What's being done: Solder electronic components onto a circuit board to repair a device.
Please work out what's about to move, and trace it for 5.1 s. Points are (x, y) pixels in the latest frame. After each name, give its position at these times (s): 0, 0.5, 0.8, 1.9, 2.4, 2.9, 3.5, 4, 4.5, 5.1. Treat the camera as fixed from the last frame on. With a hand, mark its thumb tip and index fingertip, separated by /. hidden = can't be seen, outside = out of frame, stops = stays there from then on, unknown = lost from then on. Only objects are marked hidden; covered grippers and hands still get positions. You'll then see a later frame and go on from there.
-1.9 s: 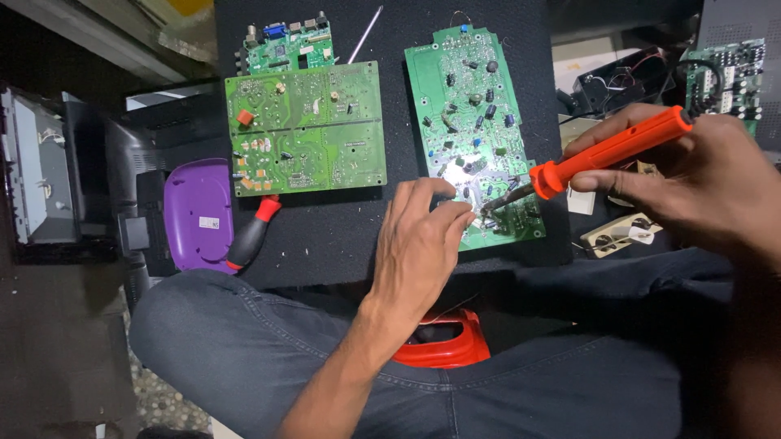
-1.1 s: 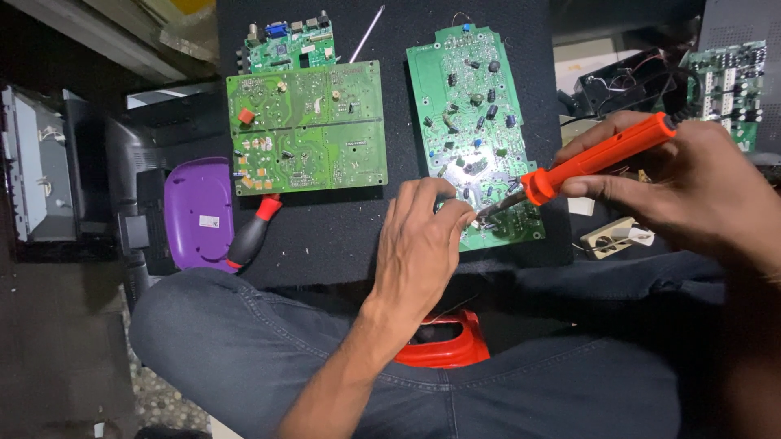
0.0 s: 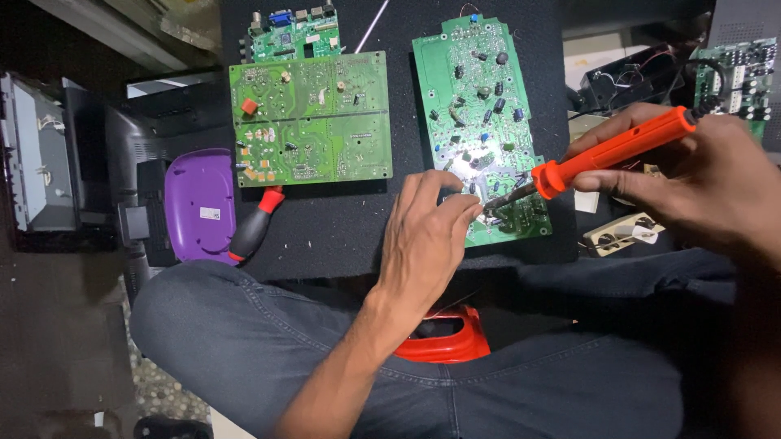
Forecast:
orange soldering iron: (593, 159) (594, 160) (595, 160) (607, 157) (615, 152) (641, 140) (617, 125) (648, 87) (645, 71) (623, 72)
left hand: (473, 209)/(474, 201) (474, 208)/(473, 200) (475, 209)/(473, 201) (473, 209)/(474, 200) (472, 208)/(471, 202) (450, 187)/(450, 184) (441, 182)/(447, 167) (432, 176)/(441, 158) (429, 166)/(440, 150) (437, 156)/(443, 146)
right hand: (582, 189)/(576, 153) (582, 191)/(577, 155) (584, 190)/(581, 155) (596, 180)/(589, 148) (606, 178)/(598, 147) (623, 158)/(629, 133) (595, 139)/(609, 111) (635, 92)/(650, 61) (615, 66)/(628, 66) (596, 73)/(613, 69)

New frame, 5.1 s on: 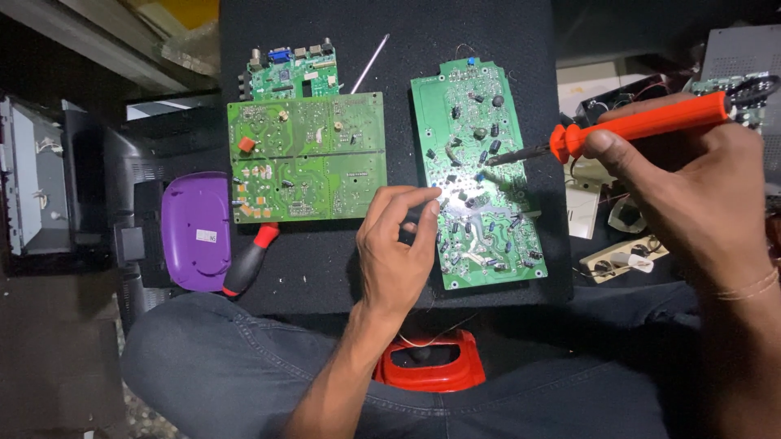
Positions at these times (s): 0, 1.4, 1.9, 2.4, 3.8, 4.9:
orange soldering iron: (616, 132) (656, 99) (723, 142) (716, 106) (582, 18) outside
left hand: (433, 205)/(438, 194) (427, 191)/(435, 179) (438, 198)/(444, 185) (434, 200)/(440, 192) (410, 201)/(416, 188) (425, 203)/(426, 194)
right hand: (590, 133)/(607, 127) (660, 94)/(667, 97) (734, 136)/(749, 128) (681, 93)/(706, 97) (552, 8)/(580, 15) outside

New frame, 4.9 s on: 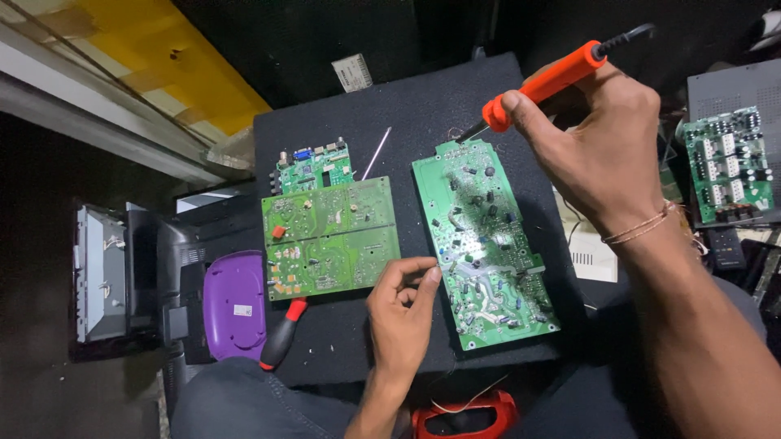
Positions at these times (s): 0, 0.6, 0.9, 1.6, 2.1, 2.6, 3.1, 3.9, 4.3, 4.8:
orange soldering iron: (537, 90) (539, 86) (543, 83) (554, 78) (562, 77) (563, 78) (559, 78) (549, 83) stops
left hand: (434, 273)/(435, 265) (446, 274)/(450, 264) (440, 274)/(445, 264) (441, 276)/(447, 267) (439, 281)/(445, 272) (442, 282)/(448, 273) stops
right hand: (506, 94)/(530, 90) (511, 89)/(530, 93) (518, 84)/(540, 85) (532, 76)/(559, 75) (543, 73)/(564, 77) (541, 72)/(570, 78) (538, 75)/(564, 76) (530, 81)/(556, 77) (527, 84)/(551, 83) (526, 84)/(553, 83)

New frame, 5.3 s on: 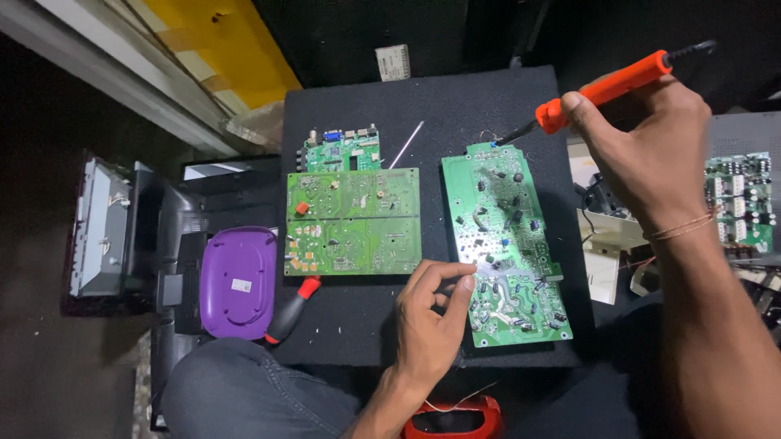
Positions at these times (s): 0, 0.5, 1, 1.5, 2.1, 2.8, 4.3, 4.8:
orange soldering iron: (588, 99) (556, 111) (548, 122) (545, 124) (541, 121) (538, 121) (556, 115) (547, 121)
square olive-green circuit board: (353, 222) (353, 222) (353, 222) (353, 222) (353, 222) (352, 225) (412, 249) (416, 253)
left hand: (468, 279)/(475, 270) (438, 298)/(450, 292) (408, 301)/(422, 297) (390, 291)/(403, 281) (380, 289)/(390, 288) (369, 263)/(375, 283) (419, 302)/(420, 335) (423, 300)/(431, 336)
right hand: (570, 93)/(589, 98) (536, 105)/(554, 108) (531, 121)/(546, 118) (527, 121)/(538, 124) (520, 120)/(538, 120) (520, 119)/(536, 119) (532, 109)/(546, 111) (526, 116)/(539, 120)

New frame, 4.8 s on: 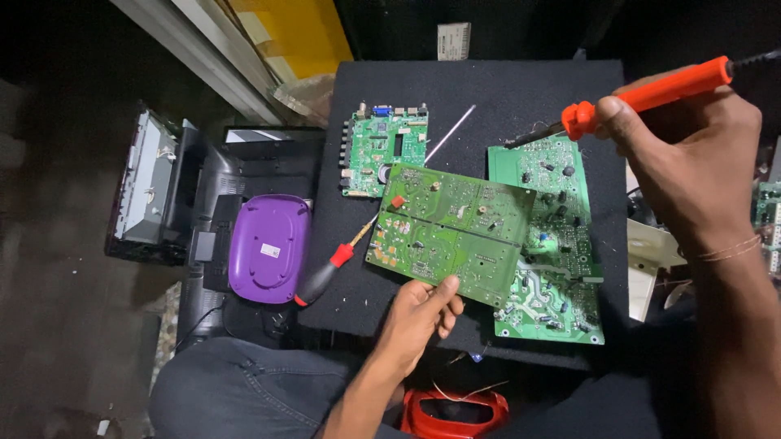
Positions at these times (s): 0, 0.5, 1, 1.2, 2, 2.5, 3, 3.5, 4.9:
orange soldering iron: (622, 105) (623, 104) (619, 106) (619, 110) (576, 124) (563, 129) stops
left hand: (456, 279)/(460, 316) (463, 303)/(460, 331) (376, 225)/(399, 239) (402, 198)/(409, 219) (363, 187)/(388, 171) (363, 174)/(371, 158) (377, 183)/(385, 157) (386, 164)/(385, 152) (392, 170)/(399, 158)
right hand: (600, 97)/(611, 105) (602, 97)/(613, 101) (598, 98)/(609, 102) (599, 104)/(609, 106) (556, 119)/(570, 126) (548, 125)/(559, 128) (545, 124)/(558, 127) (533, 124)/(550, 130) (541, 119)/(553, 125)

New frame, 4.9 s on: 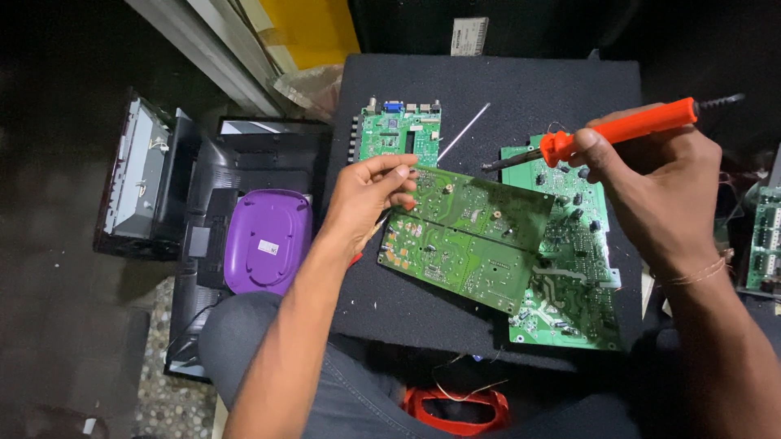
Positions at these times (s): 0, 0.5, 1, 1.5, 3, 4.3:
orange soldering iron: (594, 138) (591, 138) (585, 140) (573, 141) (543, 156) (542, 158)
left hand: (408, 174)/(415, 161) (406, 172)/(425, 158) (398, 161)/(409, 152) (409, 171)/(421, 156) (409, 170)/(417, 165) (417, 175)/(419, 167)
right hand: (578, 129)/(588, 134) (576, 131)/(584, 136) (566, 131)/(579, 137) (556, 135)/(569, 140) (523, 156)/(540, 150) (521, 161)/(537, 153)

